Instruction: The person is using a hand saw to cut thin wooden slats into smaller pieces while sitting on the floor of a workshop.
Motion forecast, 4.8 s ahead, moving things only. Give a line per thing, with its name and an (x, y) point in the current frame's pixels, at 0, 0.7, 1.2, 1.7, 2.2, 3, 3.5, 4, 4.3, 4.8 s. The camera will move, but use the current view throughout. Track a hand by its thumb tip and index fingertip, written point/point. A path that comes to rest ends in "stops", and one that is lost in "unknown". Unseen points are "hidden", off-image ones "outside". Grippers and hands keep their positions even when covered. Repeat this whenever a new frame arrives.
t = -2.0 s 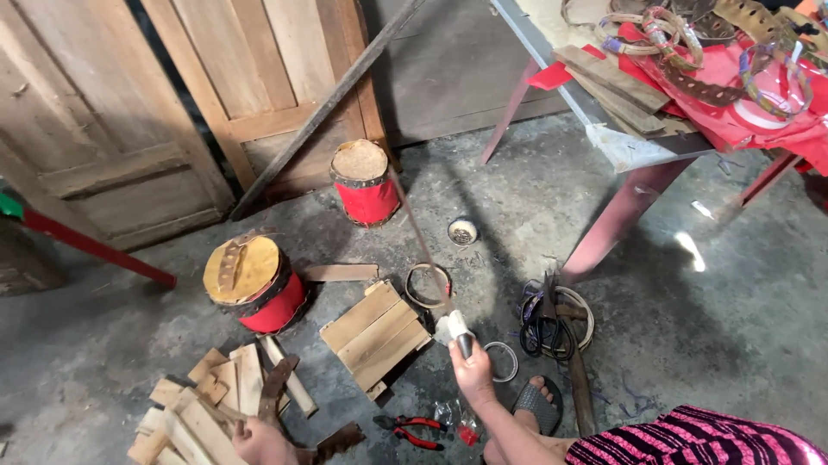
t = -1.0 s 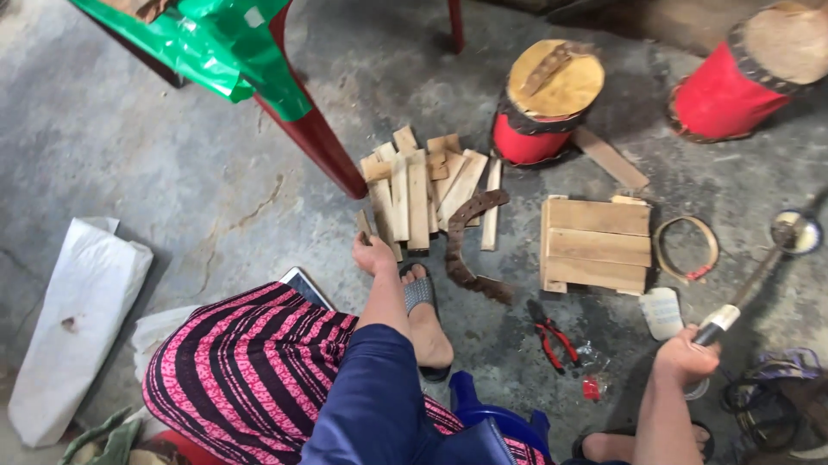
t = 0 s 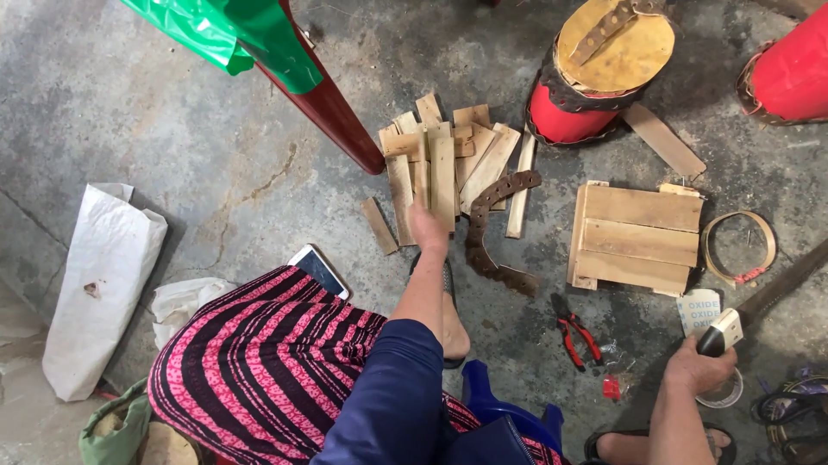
hand saw: (770, 297) (757, 297) (755, 298) (752, 297) (752, 293) (751, 292) (754, 289) (748, 290) (753, 285) (788, 279)
pale wooden slat with nail holes: hidden (409, 163) (409, 163) (409, 163) (409, 163) (408, 148) (408, 145) (409, 134) (397, 147) hidden
light narrow wooden slat: (422, 171) (412, 177) (412, 177) (419, 180) (472, 123) stops
tan wooden slat: (442, 181) (442, 166) (452, 164) (509, 107) stops
wide golden-brown wooden slat: (408, 146) (408, 146) (408, 146) (408, 146) (415, 138) (449, 145) stops
left hand: (429, 217)/(421, 184) (445, 197)/(423, 184) (471, 200)/(463, 184) (427, 201)/(413, 199) (441, 194)/(423, 178) (425, 199)/(406, 186) (425, 200)/(405, 195) (422, 194)/(409, 173) (404, 185)/(408, 186) (523, 161)/(521, 175)
right hand: (695, 335)/(723, 342) (680, 338)/(716, 346) (676, 338)/(714, 348) (668, 339)/(704, 346) (666, 340)/(704, 347) (667, 341)/(704, 347) (667, 339)/(701, 344) (665, 338)/(696, 346) (666, 338)/(701, 347) (757, 324)/(786, 325)

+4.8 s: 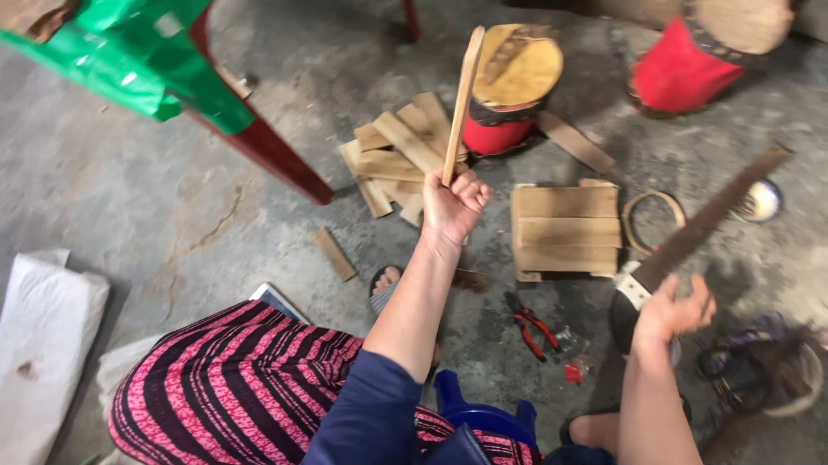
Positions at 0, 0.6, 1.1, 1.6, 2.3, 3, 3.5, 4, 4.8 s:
pale wooden slat with nail holes: (463, 106) (709, 216) (577, 197) (535, 175) (511, 165) (510, 150) (507, 137) (512, 152) (705, 278)
yellowish wooden slat: hidden hidden hidden hidden (372, 164) (375, 167) (364, 165) (373, 202) (504, 207)
whitish streaked wooden slat: (365, 180) (365, 180) (365, 180) (358, 160) (344, 132) (344, 132) (344, 132) (352, 159) (386, 192)
left hand: (445, 165)/(445, 178) (589, 247)/(576, 270) (475, 193)/(481, 192) (371, 193)/(359, 192) (397, 179)/(397, 164) (388, 178)/(362, 162) (400, 171)/(373, 172) (377, 200)/(379, 196) (474, 254)/(498, 228)
right hand: (672, 279)/(694, 276) (581, 248)/(610, 206) (575, 233)/(588, 223) (571, 229)/(574, 219) (554, 223)/(555, 216) (550, 217)/(552, 211) (536, 212)/(539, 206) (521, 218)/(522, 211) (573, 239)/(579, 223)

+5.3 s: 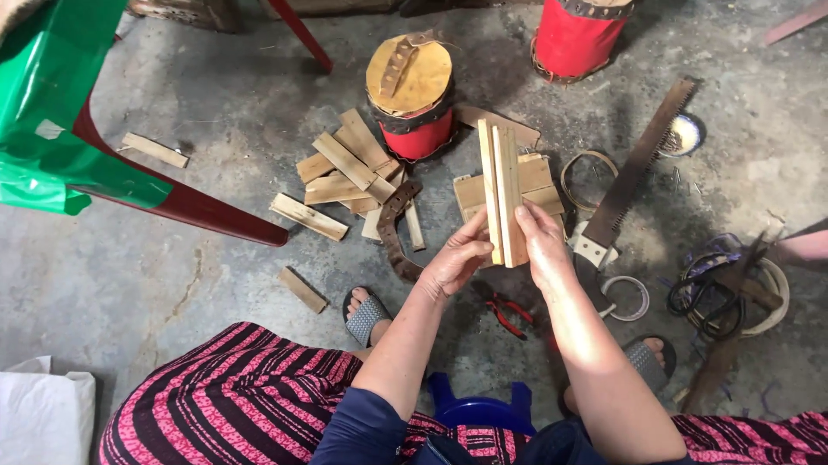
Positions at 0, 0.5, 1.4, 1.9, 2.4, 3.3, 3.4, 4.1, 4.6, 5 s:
pale wooden slat with nail holes: (510, 195) (524, 204) (549, 201) (556, 200) (563, 207) (547, 220) (547, 218) (537, 242) stops
yellowish wooden slat: (490, 192) (514, 203) (529, 200) (531, 194) (541, 203) (526, 199) (526, 198) (507, 201) (504, 200) (415, 216)
left hand: (491, 249)/(490, 203) (510, 261)/(506, 213) (515, 260)/(510, 210) (527, 254)/(507, 201) (530, 259)/(505, 201) (520, 253)/(505, 204) (520, 254)/(505, 203) (487, 238)/(494, 223) (486, 234)/(493, 221) (415, 236)/(412, 229)
right hand: (517, 207)/(515, 197) (526, 208)/(518, 199) (532, 203)/(529, 198) (523, 212)/(525, 195) (588, 203)/(529, 182) (520, 223)/(526, 190) (522, 222)/(526, 190) (536, 214)/(543, 185) (548, 201)/(545, 185) (552, 223)/(561, 203)

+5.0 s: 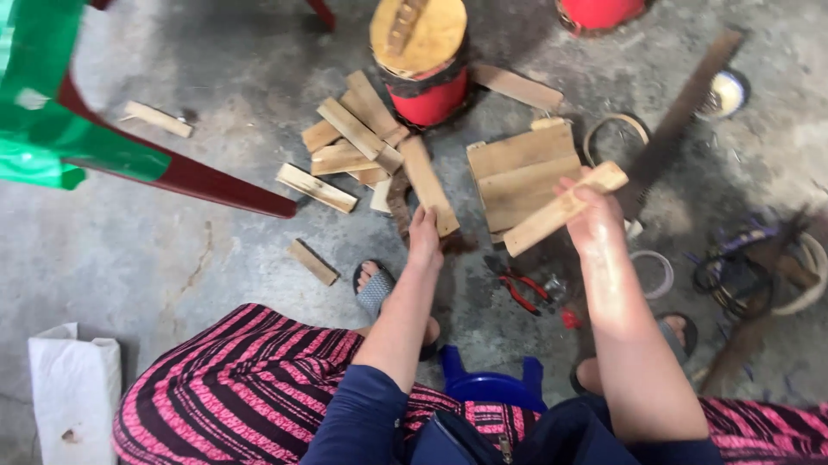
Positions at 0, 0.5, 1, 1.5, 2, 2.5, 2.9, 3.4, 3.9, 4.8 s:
hand saw: (666, 137) (666, 137) (666, 137) (667, 137) (672, 147) (776, 131) (560, 124) (523, 153) (515, 147) (516, 158)
pale wooden slat with nail holes: (564, 209) (561, 214) (561, 207) (487, 183) (479, 168) (475, 174) (468, 177) stops
yellowish wooden slat: (428, 186) (381, 177) (334, 216) stops
left hand: (428, 208)/(426, 200) (412, 173)/(378, 153) (554, 241)/(547, 191) (489, 195)/(491, 164) (484, 179)/(491, 152) (491, 157)/(482, 158) (487, 157)/(482, 155) (489, 146)/(486, 143) (491, 149)/(485, 157) (488, 149)/(483, 156)
right hand: (576, 190)/(587, 167) (577, 188)/(586, 170) (557, 196)/(566, 182) (594, 260)/(626, 242) (605, 267)/(635, 252) (686, 253)/(693, 250) (576, 254)/(581, 263) (543, 260)/(551, 272) (541, 258)/(543, 265) (539, 274)/(545, 275)

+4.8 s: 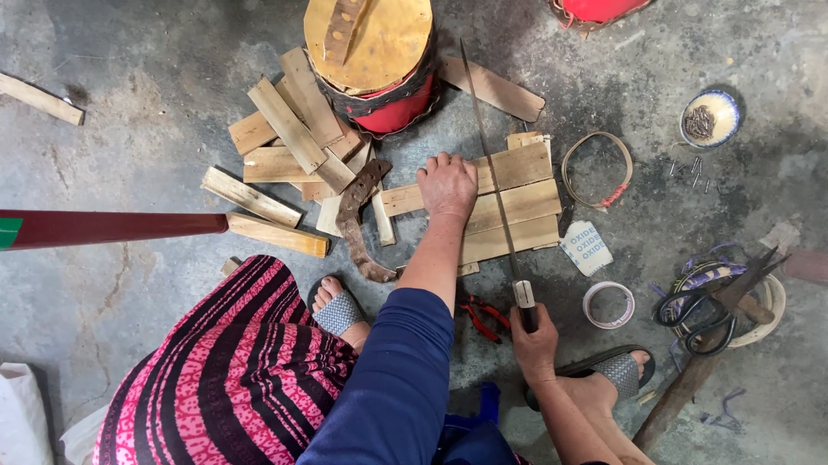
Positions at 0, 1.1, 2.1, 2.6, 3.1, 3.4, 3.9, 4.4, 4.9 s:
hand saw: (497, 189) (490, 171) (491, 174) (502, 167) (501, 203) (492, 169) (498, 199) (503, 195) (507, 190)
right hand: (514, 313)/(521, 312) (509, 281)/(515, 290) (514, 291)/(516, 295) (523, 300)/(528, 309) (527, 324)/(531, 325) (515, 293)/(521, 298) (523, 318)/(526, 317) (526, 312)/(532, 315) (529, 308)/(531, 319)

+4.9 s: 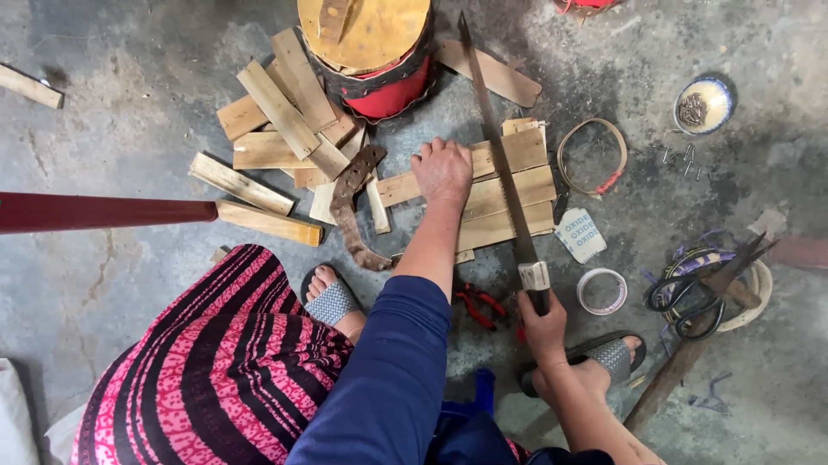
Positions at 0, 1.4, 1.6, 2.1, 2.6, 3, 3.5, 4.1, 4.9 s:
hand saw: (503, 174) (487, 139) (487, 137) (494, 162) (491, 154) (490, 161) (563, 169) (572, 153) (576, 161)
pale wooden slat with nail holes: (432, 180) (432, 178) (432, 177) (432, 176) (429, 177) (432, 177) (436, 181) (385, 176) (279, 134)
left hand: (458, 144)/(452, 152) (460, 144)/(455, 150) (460, 144)/(454, 149) (459, 142)/(454, 149) (459, 143)/(452, 149) (461, 144)/(455, 150) (461, 156)/(451, 136) (423, 208)/(433, 171) (329, 161)/(316, 134)
right hand: (523, 293)/(525, 304) (500, 250)/(511, 264) (500, 250)/(511, 261) (509, 278)/(515, 292) (505, 266)/(513, 281) (506, 276)/(512, 288) (550, 280)/(559, 290) (561, 264)/(573, 273) (548, 275)/(571, 270)

